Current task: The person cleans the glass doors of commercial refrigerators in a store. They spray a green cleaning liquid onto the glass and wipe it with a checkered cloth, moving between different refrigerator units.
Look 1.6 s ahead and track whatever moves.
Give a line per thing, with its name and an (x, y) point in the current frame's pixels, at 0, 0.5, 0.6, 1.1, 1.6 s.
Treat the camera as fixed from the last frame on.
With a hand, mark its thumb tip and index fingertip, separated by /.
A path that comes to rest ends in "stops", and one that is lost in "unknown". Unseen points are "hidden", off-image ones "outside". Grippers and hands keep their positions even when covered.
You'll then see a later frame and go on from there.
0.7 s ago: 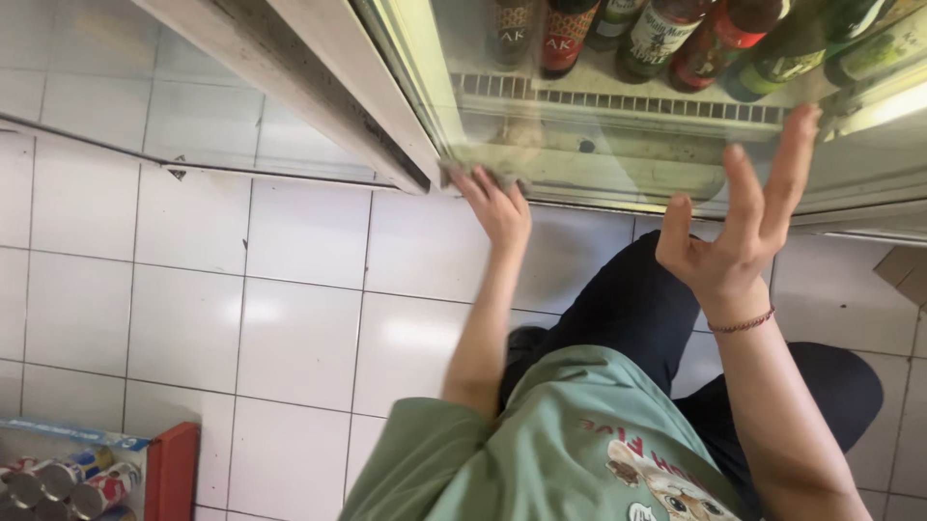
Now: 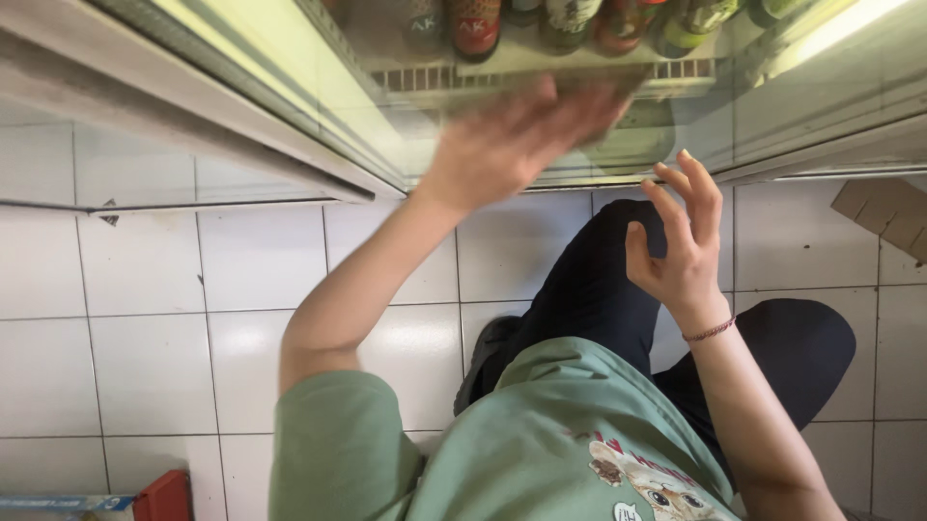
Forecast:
checkered cleaning cloth: (565, 110) (584, 125) (611, 36) (595, 173) (689, 173)
left hand: (532, 133)/(577, 110) (589, 142)/(642, 125) (654, 98)/(725, 77) (589, 193)/(611, 172) (683, 188)/(710, 170)
right hand: (644, 218)/(649, 182) (703, 227)/(717, 189) (711, 229)/(727, 193) (737, 261)/(757, 231) (763, 269)/(792, 242)

